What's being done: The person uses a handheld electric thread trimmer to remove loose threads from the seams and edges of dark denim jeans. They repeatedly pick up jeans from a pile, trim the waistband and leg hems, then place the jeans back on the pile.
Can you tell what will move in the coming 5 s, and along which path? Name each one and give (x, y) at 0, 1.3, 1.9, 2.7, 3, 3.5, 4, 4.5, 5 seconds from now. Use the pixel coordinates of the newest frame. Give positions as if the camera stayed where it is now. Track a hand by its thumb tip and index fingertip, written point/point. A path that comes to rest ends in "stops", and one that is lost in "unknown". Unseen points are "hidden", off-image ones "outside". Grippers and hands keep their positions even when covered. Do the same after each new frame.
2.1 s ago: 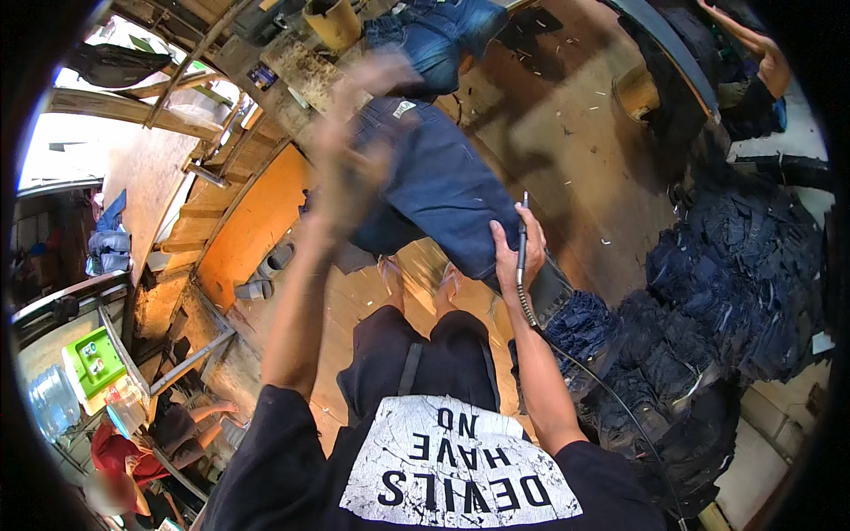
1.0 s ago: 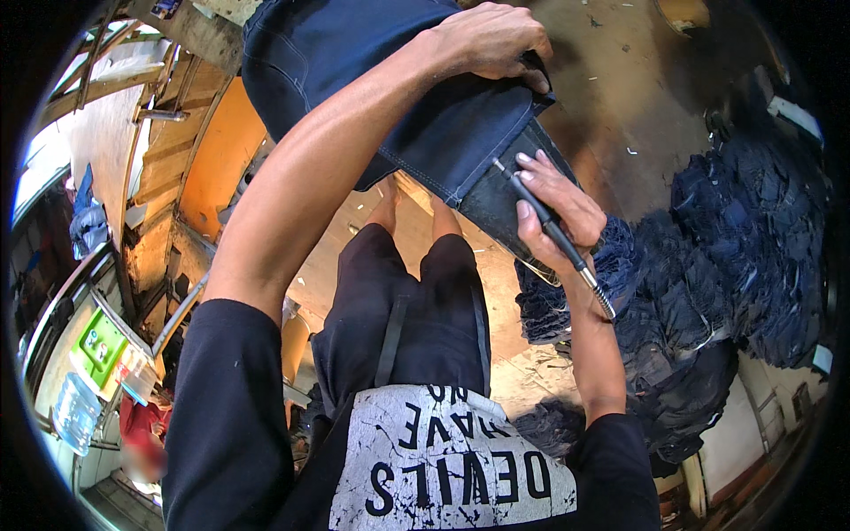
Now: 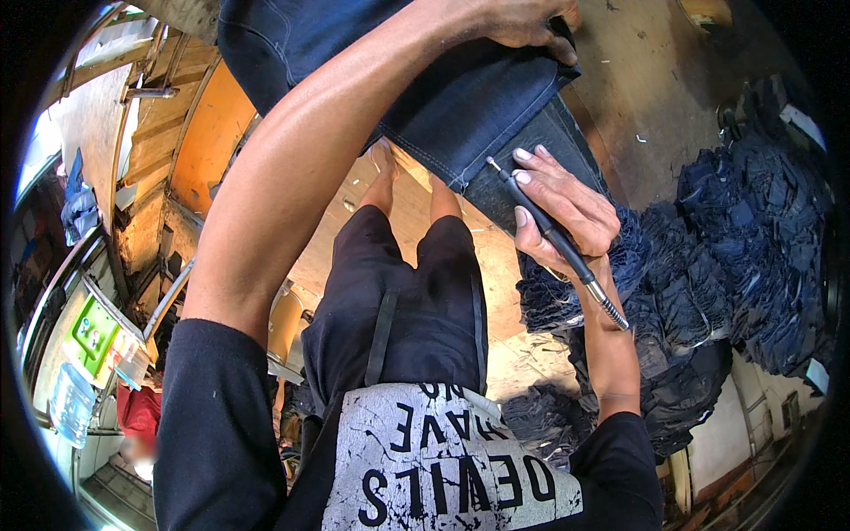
handheld electric thread trimmer: (547, 227) (544, 230) (566, 221) (554, 244) (527, 258) (527, 259) (538, 253) (547, 250) (557, 239)
dark blue denim shorts: (412, 80) (417, 85) (419, 84) (410, 85) (412, 91) (416, 101) (419, 100) stops
left hand: (569, 55)/(562, 29) (569, 57)/(562, 31) (565, 60)/(551, 30) (446, 192)/(438, 170) (444, 193)/(440, 180) stops
right hand: (523, 201)/(522, 175) (520, 205)/(517, 179) (547, 194)/(547, 165) (536, 214)/(540, 187) (512, 233)/(506, 210) (510, 232)/(505, 208) (522, 227)/(521, 198) (532, 221)/(535, 194) (543, 212)/(552, 184)

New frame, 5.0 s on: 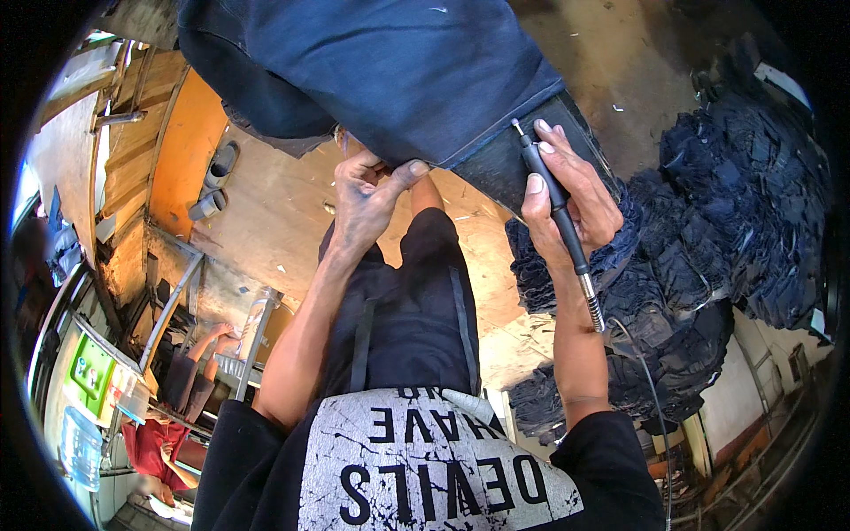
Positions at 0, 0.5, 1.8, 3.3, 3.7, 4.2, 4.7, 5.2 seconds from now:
handheld electric thread trimmer: (555, 202) (568, 197) (547, 212) (573, 128) (580, 187) (696, 246) (448, 145) (535, 161)
dark blue denim shorts: (392, 73) (393, 73) (392, 80) (337, 3) (427, 48) (630, 191) (444, 39) (385, 21)
left hand: (423, 169)/(419, 160) (422, 165)/(418, 163) (428, 166)/(421, 159) (244, 1)/outside outside (568, 142)/(557, 111) unknown
right hand: (536, 175)/(542, 143) (548, 167)/(557, 135) (531, 187)/(530, 153) (525, 67)/(564, 52) (580, 126)/(602, 118) (717, 230)/(723, 228) (408, 126)/(428, 89) (496, 99)/(501, 84)

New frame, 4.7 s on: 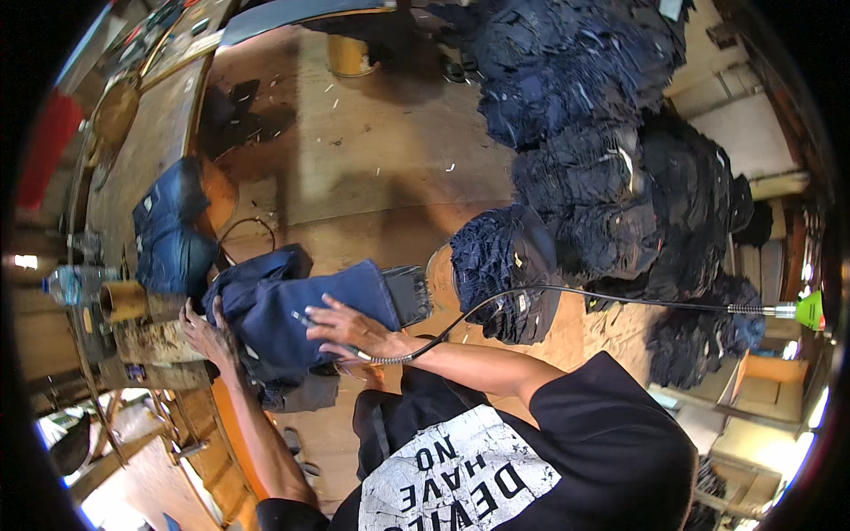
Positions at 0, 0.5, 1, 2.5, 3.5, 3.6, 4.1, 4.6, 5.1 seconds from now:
handheld electric thread trimmer: (340, 342) (355, 320) (300, 358) (300, 357) (289, 352) (288, 352) (287, 351) (290, 354) (296, 359)
dark blue denim shorts: (299, 312) (277, 328) (274, 324) (267, 328) (260, 327) stops
left hand: (213, 299)/(189, 303) (279, 349)/(255, 349) (284, 362)/(248, 359) (287, 365)/(250, 365) stops
right hand: (323, 350)/(311, 335) (325, 318)/(323, 310) (285, 358)/(272, 353) (292, 359)/(277, 352) (282, 355)/(271, 345) (282, 355)/(271, 344) (280, 357)/(273, 341) (283, 357)/(273, 346) (288, 360)/(277, 353)

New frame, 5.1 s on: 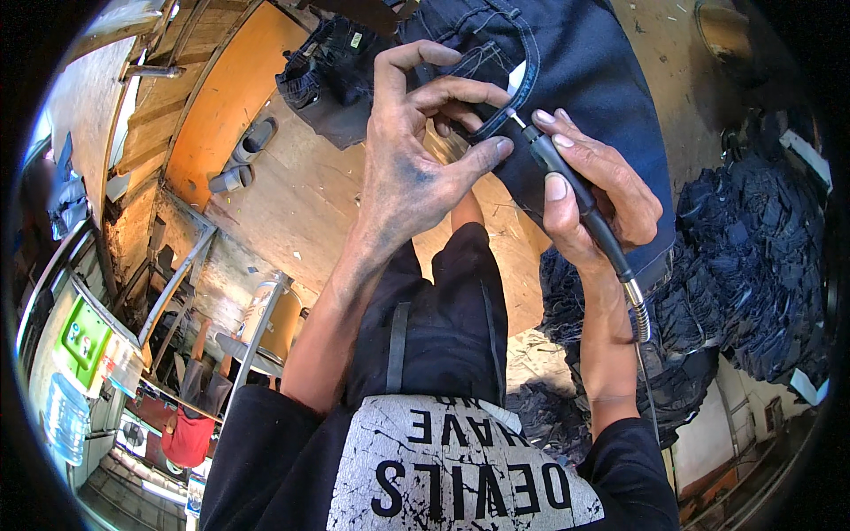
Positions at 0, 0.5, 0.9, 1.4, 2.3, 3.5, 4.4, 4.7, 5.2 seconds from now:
handheld electric thread trimmer: (580, 202) (568, 212) (646, 223) (613, 241) (624, 299) (617, 293) (630, 299) (623, 291) (630, 287)
dark blue denim shorts: (578, 73) (577, 78) (582, 105) (561, 79) (560, 135) (556, 140) (566, 149) (556, 135) (552, 133)
left hand: (503, 147)/(452, 60) (501, 151)/(448, 58) (526, 164)/(461, 37) outside (564, 232)/(542, 201) (555, 231)/(541, 192) (558, 236)/(546, 200) (551, 227)/(541, 204) (546, 222)/(537, 201)
right hand: (554, 171)/(559, 137) (541, 182)/(540, 151) (635, 211)/(652, 171) (582, 205)/(601, 190) (613, 271)/(620, 256) (602, 268)/(610, 252) (616, 269)/(626, 252) (611, 265)/(622, 247) (617, 260)/(627, 243)

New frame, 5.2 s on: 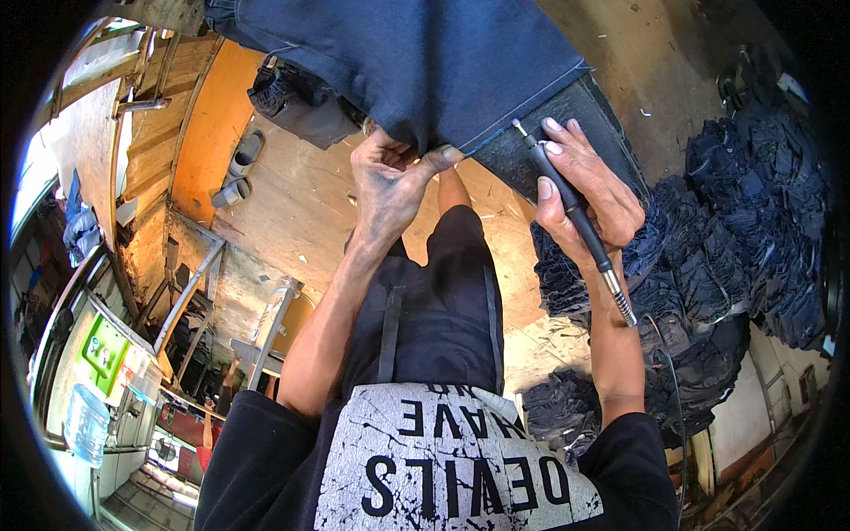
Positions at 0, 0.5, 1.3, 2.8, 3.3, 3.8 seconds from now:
handheld electric thread trimmer: (570, 207) (572, 205) (561, 211) (588, 188) (597, 182) (583, 190)
left hand: (454, 154)/(437, 134) (453, 151)/(434, 131) (441, 137)/(440, 132) (438, 140)/(428, 134) stops
right hand: (543, 176)/(545, 149) (547, 174)/(552, 143) (538, 185)/(531, 159) (572, 161)/(576, 131) (580, 156)/(586, 126) (568, 165)/(572, 135)

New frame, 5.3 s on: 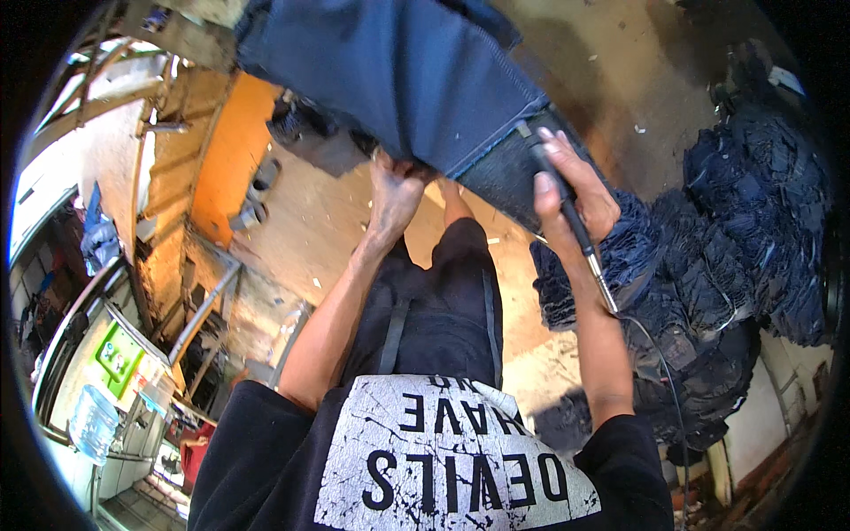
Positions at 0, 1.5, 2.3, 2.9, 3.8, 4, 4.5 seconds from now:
handheld electric thread trimmer: (563, 202) (627, 309) (523, 334) (484, 346) (598, 317) (608, 328) (592, 302)
dark blue denim shorts: (398, 80) (566, 195) (322, 135) (295, 129) hidden hidden hidden
dark navy denim shorts: hidden (602, 255) (602, 255) (602, 255) (598, 262) (603, 272) (592, 259)
left hand: (437, 167)/(429, 156) (554, 148)/(560, 119) (380, 206)/(378, 201) (265, 127)/(250, 113) (510, 254)/(526, 228) (639, 304)/(658, 260) (613, 270)/(645, 270)
right hand: (544, 170)/(550, 141) (654, 293)/(663, 286) (516, 295)/(528, 288) (472, 306)/(484, 297) (609, 299)/(627, 306) (620, 306)/(635, 316) (596, 284)/(622, 296)

